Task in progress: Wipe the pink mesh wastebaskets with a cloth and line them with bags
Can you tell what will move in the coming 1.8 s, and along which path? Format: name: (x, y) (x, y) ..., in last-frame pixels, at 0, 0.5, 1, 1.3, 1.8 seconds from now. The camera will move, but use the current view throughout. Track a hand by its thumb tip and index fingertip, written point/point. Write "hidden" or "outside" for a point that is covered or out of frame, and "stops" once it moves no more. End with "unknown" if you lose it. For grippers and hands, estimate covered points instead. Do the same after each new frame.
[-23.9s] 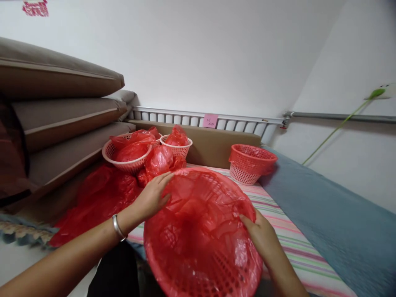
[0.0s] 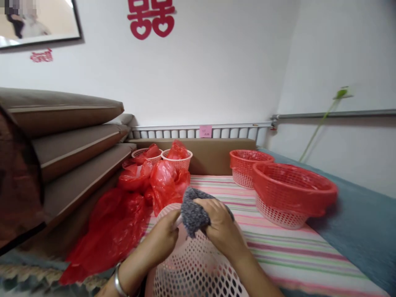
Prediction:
pink mesh wastebasket: (192, 256) (188, 259) (184, 251) (183, 248) (184, 246)
gray cleaning cloth: (198, 212) (230, 249) (192, 202) (215, 218) (221, 220)
left hand: (177, 231)/(193, 207) (167, 239)/(181, 216) (180, 201)/(191, 195) (173, 203)/(182, 196) (176, 210)/(185, 204)
right hand: (206, 219)/(193, 202) (235, 239)/(237, 227) (201, 204)/(190, 189) (219, 214)/(218, 198) (226, 218)/(223, 202)

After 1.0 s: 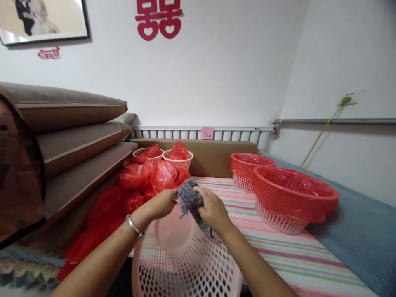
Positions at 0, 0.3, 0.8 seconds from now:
gray cleaning cloth: (193, 203) (215, 220) (221, 223)
left hand: (182, 202)/(193, 196) (174, 203)/(183, 196) (178, 210)/(187, 205)
right hand: (202, 205)/(192, 190) (220, 216)/(219, 200) (227, 221)/(224, 204)

